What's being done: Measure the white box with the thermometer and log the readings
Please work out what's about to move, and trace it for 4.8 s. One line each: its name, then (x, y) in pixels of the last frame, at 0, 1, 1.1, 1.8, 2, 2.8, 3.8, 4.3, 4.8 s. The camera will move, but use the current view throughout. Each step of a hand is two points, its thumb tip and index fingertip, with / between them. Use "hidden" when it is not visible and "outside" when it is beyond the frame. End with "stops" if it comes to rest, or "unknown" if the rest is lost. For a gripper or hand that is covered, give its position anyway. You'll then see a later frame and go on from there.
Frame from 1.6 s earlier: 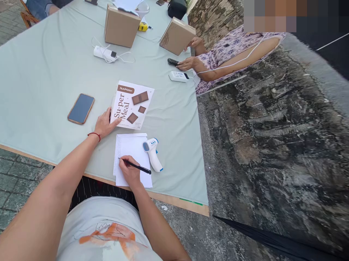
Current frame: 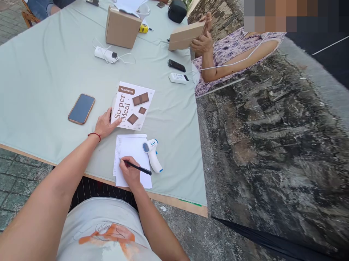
white Super Meal box: (132, 106) (132, 106) (132, 106) (132, 107) (133, 104) (141, 96) (142, 95) (139, 101) (139, 101)
black pen: (136, 167) (137, 167) (138, 167) (144, 170) (152, 177) (151, 160) (149, 160) (149, 160) (152, 162)
left hand: (121, 119)/(117, 110) (121, 119)/(117, 111) (121, 119)/(117, 111) (120, 119)/(116, 111) (118, 118)/(114, 107) (110, 112)/(103, 111) (108, 113)/(102, 113) (107, 114)/(102, 118) (113, 130)/(108, 120)
right hand: (122, 161)/(121, 162) (123, 161)/(122, 162) (123, 161)/(122, 162) (128, 160)/(127, 161) (151, 160)/(149, 155) (154, 152)/(158, 149) (150, 152)/(153, 149) (150, 153)/(153, 149) (152, 154)/(155, 150)

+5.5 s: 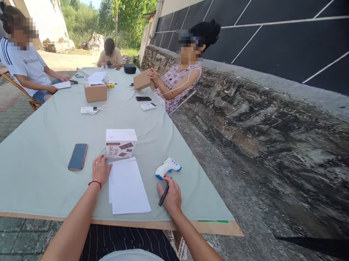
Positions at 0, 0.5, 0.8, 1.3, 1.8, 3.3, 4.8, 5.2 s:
white Super Meal box: (121, 144) (121, 144) (121, 144) (122, 147) (122, 139) (111, 146) stops
black pen: (164, 194) (166, 195) (162, 194) (136, 155) (138, 146) (127, 172) stops
white and blue infrared thermometer: (167, 167) (167, 167) (167, 167) (167, 167) (167, 167) (167, 167) (121, 167) (121, 166)
left hand: (109, 165)/(107, 161) (110, 165)/(108, 162) (111, 167)/(110, 164) (112, 167)/(111, 164) (116, 163)/(109, 158) (107, 154)/(104, 149) (107, 155)/(107, 152) (107, 154)/(106, 152)
right hand: (159, 185)/(161, 180) (162, 184)/(166, 181) (151, 180)/(160, 174) (126, 155)/(137, 147) (127, 143)/(137, 140) (126, 167)/(127, 160) (120, 168)/(120, 169) (119, 167)/(119, 168)

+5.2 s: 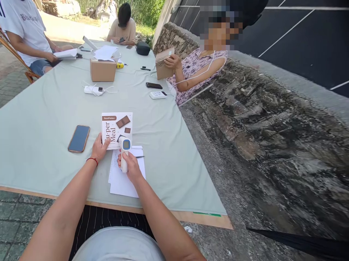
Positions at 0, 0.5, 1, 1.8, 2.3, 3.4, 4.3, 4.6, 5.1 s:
black pen: (135, 157) (135, 157) (135, 157) (135, 157) (136, 156) (137, 166) stops
white and blue infrared thermometer: (124, 152) (137, 163) (149, 175) (167, 166) (168, 170) stops
left hand: (109, 138)/(108, 135) (110, 137)/(108, 133) (110, 136)/(107, 132) (108, 139)/(95, 125) (117, 193)/(116, 167) (129, 183)/(126, 172) stops
right hand: (122, 152)/(121, 153) (133, 166)/(132, 167) (142, 181)/(140, 181) (153, 165)/(155, 157) (140, 160)/(138, 160) (127, 163)/(128, 164) stops

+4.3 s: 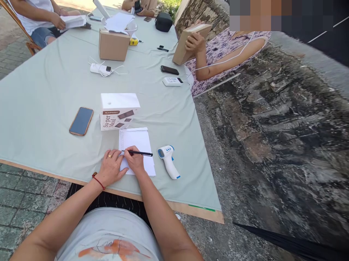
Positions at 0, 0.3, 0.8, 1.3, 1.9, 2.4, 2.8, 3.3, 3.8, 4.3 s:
white Super Meal box: (119, 112) (119, 112) (119, 112) (119, 112) (119, 112) (119, 112) (119, 112) (119, 112) (117, 109) (131, 97)
white and blue infrared thermometer: (168, 161) (168, 161) (168, 161) (168, 161) (168, 161) (168, 161) (168, 161) (168, 161) (168, 161) (159, 129)
left hand: (127, 168)/(124, 157) (127, 168)/(124, 157) (127, 168)/(124, 157) (127, 167)/(125, 158) (127, 167)/(125, 158) (126, 168)/(125, 158) (126, 167)/(125, 157) (124, 166)/(123, 156) (111, 124)/(104, 112) (122, 105)/(119, 104)
right hand: (126, 151)/(126, 153) (127, 151)/(126, 152) (126, 151)/(126, 152) (127, 151)/(127, 153) (127, 151)/(127, 152) (128, 150)/(128, 152) (128, 151)/(128, 152) (135, 147)/(132, 142) (149, 150)/(149, 142) (156, 132)/(149, 136)

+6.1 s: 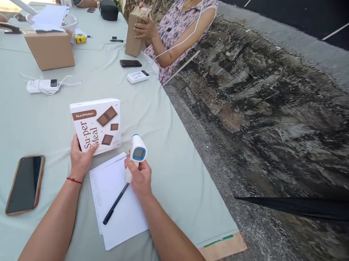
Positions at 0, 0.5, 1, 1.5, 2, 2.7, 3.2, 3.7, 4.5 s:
white Super Meal box: (97, 126) (77, 121) (80, 128) stops
black pen: (116, 203) (116, 203) (116, 203) (113, 207) (149, 196) (126, 186) (120, 182) (118, 184) (117, 184)
white and blue infrared thermometer: (136, 155) (142, 153) (153, 158) (155, 170) stops
left hand: (97, 143)/(86, 134) (82, 137)/(67, 128) (77, 146)/(71, 139) (98, 171)/(99, 169) (99, 153)/(97, 151) (101, 158)/(100, 150) (102, 171)/(105, 160) (102, 174)/(106, 161) (103, 174)/(105, 161)
right hand: (127, 161)/(128, 162) (132, 158)/(132, 159) (150, 163)/(154, 158) (130, 189)/(121, 192) (133, 174)/(134, 171) (111, 178)/(112, 175) (109, 179)/(111, 181) (109, 181)/(110, 184) (109, 182)/(110, 185)

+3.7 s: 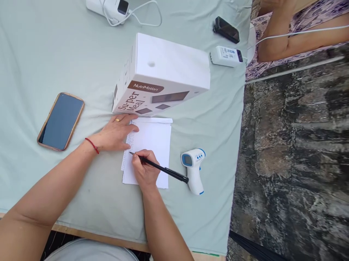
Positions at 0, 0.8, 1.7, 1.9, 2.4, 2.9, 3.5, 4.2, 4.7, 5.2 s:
black pen: (159, 167) (158, 166) (159, 166) (159, 166) (164, 169) (160, 166) (162, 167) (160, 172) (141, 155) (135, 151)
left hand: (127, 145)/(136, 134) (127, 145)/(136, 134) (127, 146)/(136, 134) (127, 145)/(136, 134) (127, 146)/(136, 134) (127, 146)/(136, 134) (127, 146)/(135, 134) (128, 141)/(134, 134) (125, 112)/(116, 85) (124, 114)/(117, 78)
right hand: (135, 155)/(135, 158) (135, 156)/(135, 159) (136, 157)/(136, 160) (136, 156)/(136, 160) (139, 157)/(140, 160) (137, 156)/(137, 160) (138, 156)/(139, 160) (152, 153)/(150, 146) (153, 153)/(147, 136) (142, 147)/(147, 134)

